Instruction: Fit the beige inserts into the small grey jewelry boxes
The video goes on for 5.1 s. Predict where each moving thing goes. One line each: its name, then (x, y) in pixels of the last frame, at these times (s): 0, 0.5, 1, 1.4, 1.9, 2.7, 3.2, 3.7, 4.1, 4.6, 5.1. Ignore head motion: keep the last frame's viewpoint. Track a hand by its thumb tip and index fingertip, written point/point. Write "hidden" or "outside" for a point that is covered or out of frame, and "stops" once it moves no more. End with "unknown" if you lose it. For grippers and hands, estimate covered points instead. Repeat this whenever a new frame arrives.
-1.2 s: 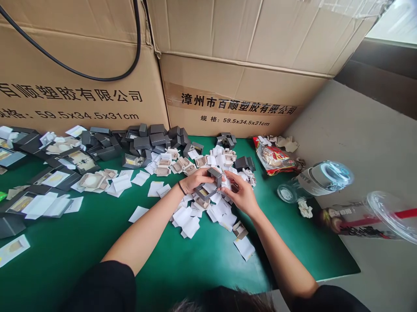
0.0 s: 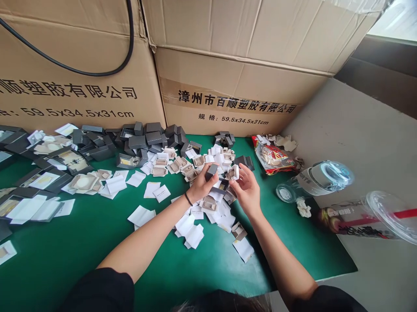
beige insert with white flaps: (233, 172) (228, 176) (224, 178) (221, 180) hidden hidden hidden hidden hidden hidden (218, 184)
left hand: (218, 175)/(219, 168) (216, 179)/(218, 169) (217, 179)/(217, 170) (217, 178)/(216, 169) (217, 175)/(215, 169) (219, 184)/(220, 172) (219, 184)/(223, 171) (218, 181)/(222, 172) (218, 180)/(223, 172) (215, 173)/(219, 168) (210, 173)/(220, 167)
right hand: (232, 180)/(239, 165) (225, 187)/(231, 168) (222, 187)/(228, 171) (219, 189)/(225, 176) (220, 190)/(218, 186) (218, 190)/(221, 179) (220, 190)/(219, 187) (220, 192)/(216, 189) (219, 191)/(217, 192) (216, 192)/(212, 188) (229, 183)/(224, 175)

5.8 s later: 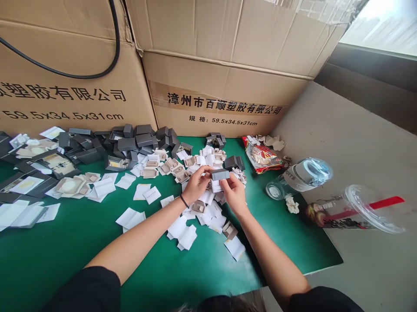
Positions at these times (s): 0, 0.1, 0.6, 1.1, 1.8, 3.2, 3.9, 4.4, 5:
small grey jewelry box: (220, 180) (221, 177) (219, 173) (222, 177) (226, 180) (195, 155) (221, 177) (152, 139) (154, 149)
left hand: (210, 175)/(214, 172) (213, 177)/(215, 175) (217, 175)/(216, 173) (222, 189)/(225, 168) (220, 188)/(227, 175) (201, 159)/(197, 149) (223, 185)/(221, 170) (156, 141)/(150, 129) (142, 130)/(131, 112)
right hand: (221, 178)/(218, 175) (222, 178)/(219, 174) (221, 174)/(218, 172) (223, 176)/(222, 174) (221, 179)/(220, 164) (213, 183)/(212, 169) (214, 186)/(214, 186) (210, 185)/(210, 172) (210, 184)/(207, 177)

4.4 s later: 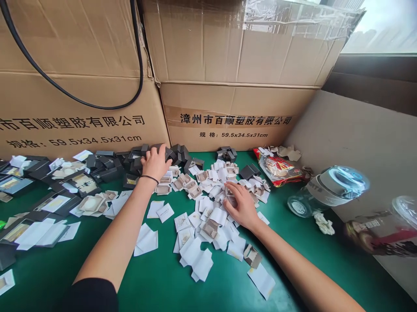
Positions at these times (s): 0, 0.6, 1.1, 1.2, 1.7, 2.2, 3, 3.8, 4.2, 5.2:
small grey jewelry box: (167, 155) (171, 165) stops
small grey jewelry box: hidden hidden hidden hidden (130, 145) (171, 151) (178, 202) (181, 197) (187, 195) (196, 214)
left hand: (171, 157)/(165, 146) (158, 147)/(149, 133) (156, 159)/(145, 159) (156, 167)/(144, 160) (147, 144)/(127, 141) (187, 155)/(173, 136) (173, 183)/(188, 188) (181, 177)/(192, 183) (184, 178)/(195, 184) (204, 195)/(215, 194)
right hand: (225, 200)/(224, 186) (225, 199)/(221, 192) (226, 199)/(221, 192) (226, 199)/(221, 192) (226, 199)/(220, 192) (226, 198)/(223, 187) (190, 206)/(190, 206) (203, 209)/(203, 199) (205, 208)/(206, 206) (221, 195)/(224, 183)

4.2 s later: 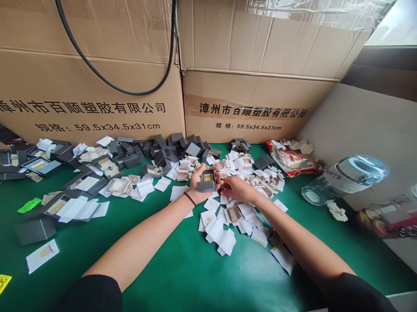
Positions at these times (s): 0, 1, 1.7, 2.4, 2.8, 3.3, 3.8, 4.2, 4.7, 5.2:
small grey jewelry box: (207, 180) (218, 197) (213, 185) (203, 177) (203, 177) (203, 179) (224, 186) (233, 192) stops
white folded insert: hidden hidden hidden hidden hidden (229, 172) (238, 179) (234, 190) (234, 189) (234, 193)
left hand: (205, 164)/(217, 169) (227, 178)/(235, 179) (213, 168)/(224, 169) (201, 161)/(215, 162) (199, 161)/(214, 164) (199, 161)/(215, 167) (216, 171)/(232, 180) (229, 180)/(231, 182) (232, 182)/(233, 180) (233, 184)/(236, 180)
right hand: (223, 193)/(224, 191) (241, 180)/(243, 170) (245, 179)/(247, 167) (229, 191)/(223, 190) (252, 174)/(247, 175) (229, 172)/(227, 175) (244, 182)/(243, 185) (241, 194)/(237, 194) (240, 195)/(238, 198) (242, 199)/(238, 203)

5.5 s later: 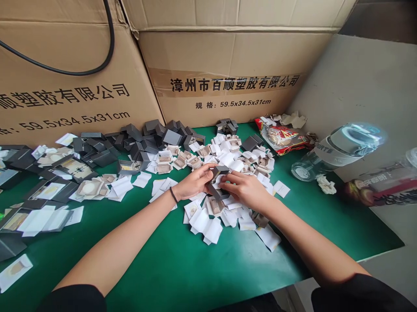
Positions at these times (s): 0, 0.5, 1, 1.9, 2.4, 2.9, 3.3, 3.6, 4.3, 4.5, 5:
small grey jewelry box: (217, 184) (216, 183) (216, 183) (217, 183) (217, 183) (217, 183) (217, 184) (217, 183) (203, 168) (208, 169) (209, 169)
white folded insert: (219, 181) (218, 179) (218, 179) (218, 180) (216, 183) (217, 185) (217, 185) (216, 185) (202, 170) (206, 171) (207, 171)
left hand: (214, 172)/(220, 167) (213, 171)/(218, 167) (213, 172)/(218, 167) (213, 171)/(218, 167) (214, 172)/(219, 168) (214, 173)/(221, 169) (214, 172)/(221, 168) (213, 172)/(220, 167) (195, 157)/(210, 155) (198, 158)/(211, 155) (200, 159)/(212, 155)
right hand: (228, 188)/(221, 188) (233, 187)/(222, 188) (231, 188)/(222, 189) (233, 186)/(220, 187) (225, 183)/(219, 177) (223, 185)/(217, 177) (223, 186)/(216, 179) (224, 185)/(216, 179) (222, 185)/(216, 182) (232, 173)/(226, 173) (223, 187)/(228, 184)

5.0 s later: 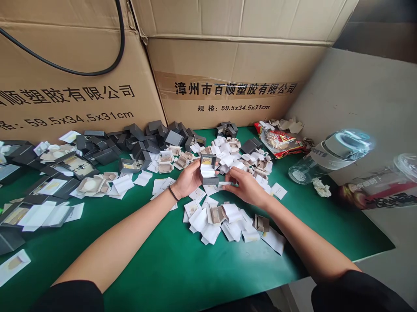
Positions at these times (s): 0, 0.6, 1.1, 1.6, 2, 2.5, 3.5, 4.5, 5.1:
small grey jewelry box: (209, 170) (209, 172) (211, 174) (217, 181) (217, 181) (217, 183) (217, 186) (212, 177) (210, 176)
white folded insert: (208, 172) (208, 172) (210, 176) (216, 183) (217, 185) (218, 184) (215, 190) (212, 182) (210, 179)
beige insert with white flaps: (223, 185) (224, 174) (227, 169) (222, 173) (221, 176) (220, 176) (219, 176) (210, 169) (209, 169)
left hand: (201, 159)/(213, 156) (202, 160)/(213, 156) (205, 162)/(215, 159) (211, 170)/(216, 165) (214, 172)/(219, 168) (214, 172)/(217, 166) (220, 181)/(221, 175) (214, 172)/(215, 164) (209, 168)/(213, 160)
right hand: (223, 187)/(227, 184) (228, 178)/(229, 176) (231, 173)/(230, 163) (231, 176)/(225, 174) (229, 178)/(222, 175) (229, 179)/(223, 176) (227, 181)/(226, 173) (231, 174)/(228, 169) (232, 175)/(228, 166)

